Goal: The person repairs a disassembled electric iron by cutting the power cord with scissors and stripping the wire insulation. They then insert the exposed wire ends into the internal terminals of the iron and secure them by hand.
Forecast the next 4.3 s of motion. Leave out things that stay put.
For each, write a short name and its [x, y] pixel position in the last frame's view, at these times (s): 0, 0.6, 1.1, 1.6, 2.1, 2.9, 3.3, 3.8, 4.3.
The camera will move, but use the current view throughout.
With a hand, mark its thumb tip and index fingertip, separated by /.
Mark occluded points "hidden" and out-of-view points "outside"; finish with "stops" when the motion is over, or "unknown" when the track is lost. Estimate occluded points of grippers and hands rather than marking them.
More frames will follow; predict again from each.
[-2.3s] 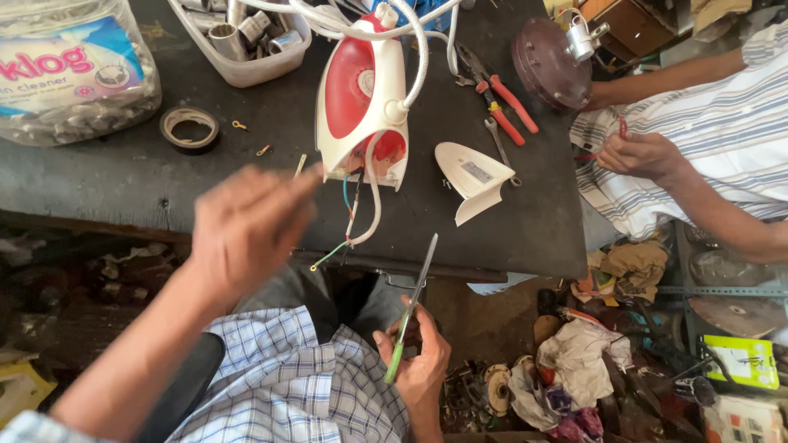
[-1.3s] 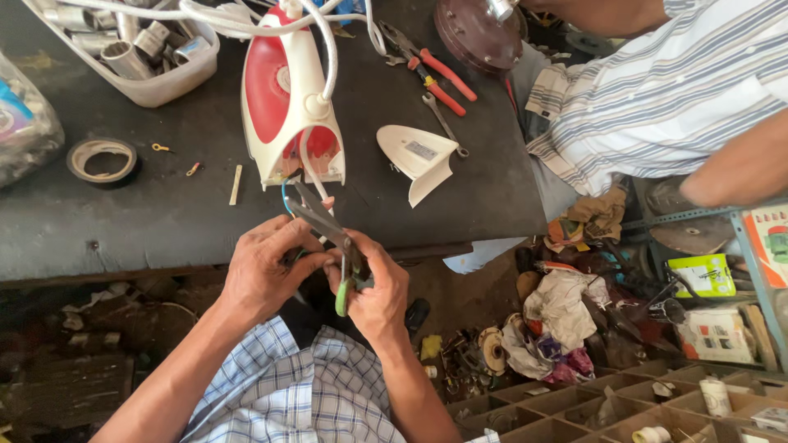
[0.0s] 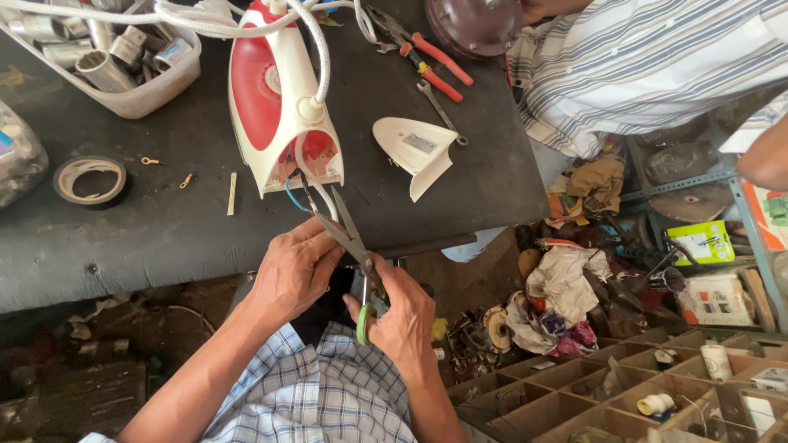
green-handled scissors: [361, 258] [367, 259] [367, 258] [384, 279] [527, 231] [520, 228] [336, 384] [297, 392] [268, 391]
white insulating sleeve tube: [232, 193] [232, 193] [232, 193] [232, 193] [232, 193] [239, 226] [266, 294] [261, 314] [242, 294]
white power cord end with colored wires: [326, 203] [321, 199] [317, 200] [321, 205] [334, 239] stops
left hand: [337, 251]/[350, 241] [341, 250]/[350, 242] [340, 249]/[350, 243] [341, 252]/[348, 248] [276, 263]/[278, 230] [219, 255]/[183, 189] [238, 329]/[213, 257] [249, 357]/[194, 273] [189, 323]/[229, 267]
right hand: [348, 295]/[373, 253] [370, 288]/[376, 250] [360, 286]/[374, 245] [391, 324]/[355, 291] [480, 260]/[520, 216] [501, 270]/[513, 223] [368, 442]/[331, 348] outside/[300, 349] outside/[279, 341]

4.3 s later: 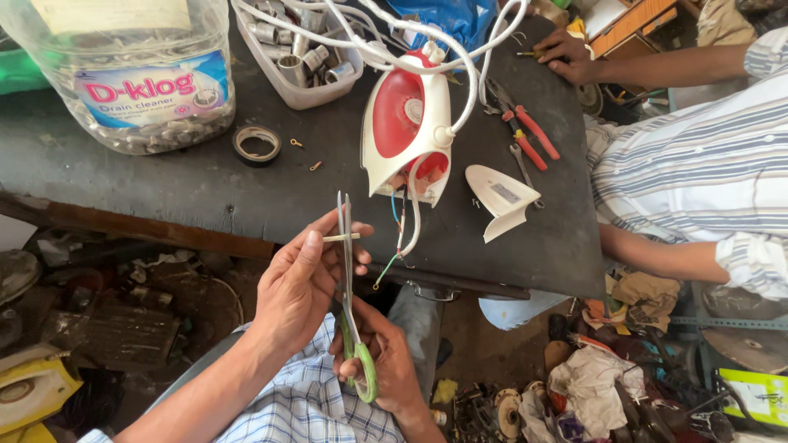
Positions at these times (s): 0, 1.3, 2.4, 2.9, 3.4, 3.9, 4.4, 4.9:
green-handled scissors: [348, 305] [341, 257] [340, 239] [391, 270] [567, 228] [564, 214] stops
white insulating sleeve tube: [340, 237] [333, 210] [327, 198] [323, 164] [339, 144] [382, 242] [387, 237] hidden
white power cord end with colored wires: [410, 234] [410, 234] [410, 234] [410, 234] [410, 234] [396, 238] [387, 205] [400, 232]
left hand: [313, 232]/[347, 208] [317, 205]/[339, 184] [317, 190]/[337, 176] [314, 155]/[331, 141] [332, 132]/[349, 121] [368, 218]/[402, 215] [365, 222]/[389, 215] [380, 251]/[394, 204]
right hand: [340, 369]/[344, 293] [331, 318]/[328, 262] [348, 292]/[325, 254] [366, 337]/[372, 266] [546, 259]/[580, 236] [419, 268]/[438, 237] [390, 239]/[403, 233] [400, 255]/[407, 254]

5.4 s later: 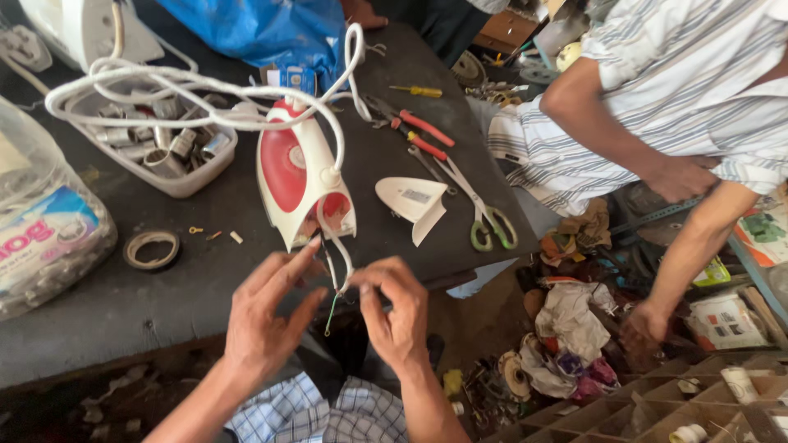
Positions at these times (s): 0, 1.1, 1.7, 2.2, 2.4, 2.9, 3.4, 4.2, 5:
white insulating sleeve tube: hidden hidden [368, 241] [374, 230] [366, 240] [385, 248] [380, 258] [375, 259] [355, 257]
left hand: [320, 296]/[316, 240] [334, 253]/[345, 209] [336, 254]/[345, 210] [338, 254]/[346, 207] [336, 254]/[344, 209] [338, 255]/[346, 209] stops
right hand: [360, 286]/[352, 278] [359, 249]/[355, 267] [358, 250]/[365, 245] [369, 254]/[375, 241] [359, 247]/[361, 244] [390, 257]/[388, 250] [377, 262]/[377, 252] [369, 264]/[370, 254] [359, 259]/[361, 251]

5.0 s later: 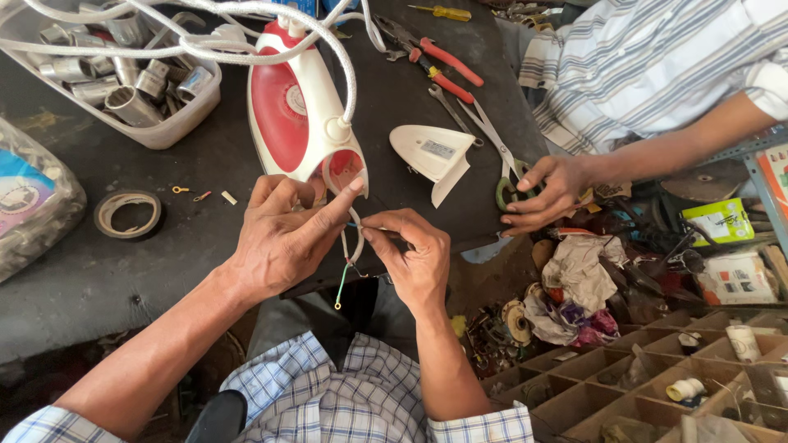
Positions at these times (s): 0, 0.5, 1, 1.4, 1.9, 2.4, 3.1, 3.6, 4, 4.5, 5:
white insulating sleeve tube: [362, 226] hidden hidden hidden hidden hidden hidden hidden hidden hidden [343, 226]
left hand: [340, 226]/[357, 179] [341, 227]/[361, 182] [326, 226]/[359, 188] [325, 227]/[353, 188] [319, 221]/[351, 179] [344, 226]/[362, 185] [346, 235]/[360, 186] [345, 231]/[357, 183] [348, 233]/[360, 182] [345, 236]/[356, 183] [347, 254]/[325, 188]
right hand: [366, 228]/[369, 219] [359, 226]/[359, 216] [364, 224]/[366, 213] [352, 221]/[353, 210] [345, 217]/[347, 205] [359, 218]/[362, 208] [362, 219]/[368, 217] [387, 266]/[383, 247] [367, 258]/[365, 251] [358, 232]/[366, 225] [361, 233]/[365, 226]

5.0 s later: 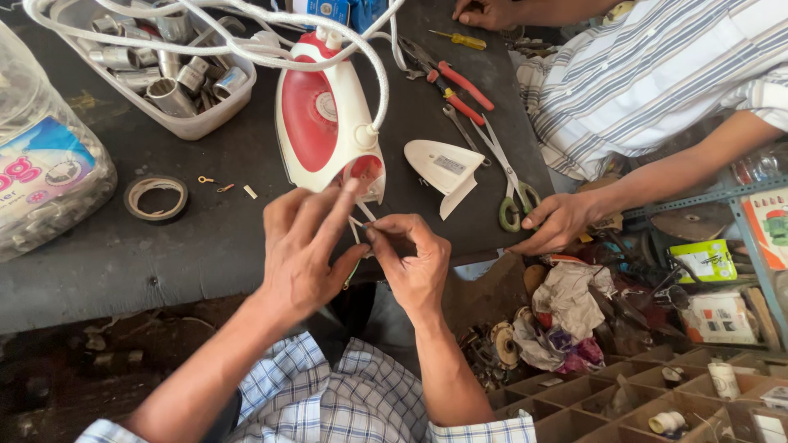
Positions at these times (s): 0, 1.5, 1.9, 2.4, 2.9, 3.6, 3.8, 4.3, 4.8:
left hand: [359, 250]/[348, 184] [363, 250]/[299, 177] [363, 249]/[297, 177] [361, 249]/[302, 174] stops
right hand: [373, 231]/[378, 225] [367, 237]/[378, 232] [367, 236]/[378, 231] [374, 233]/[368, 228] [375, 244]/[372, 235] [367, 243]/[370, 233] [366, 241]/[374, 235] [370, 243]/[371, 230] [368, 232]/[373, 255]

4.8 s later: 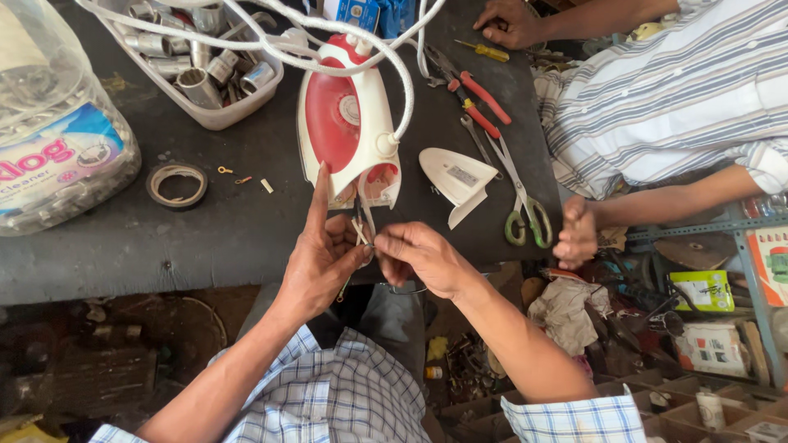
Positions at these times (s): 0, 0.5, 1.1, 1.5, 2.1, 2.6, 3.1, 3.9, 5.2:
right hand: [379, 236]/[381, 259] [378, 249]/[383, 244] [380, 253]/[386, 247] [389, 244]/[383, 248] [380, 250]/[381, 261] [380, 262]/[373, 257] [383, 252]/[386, 248] stops

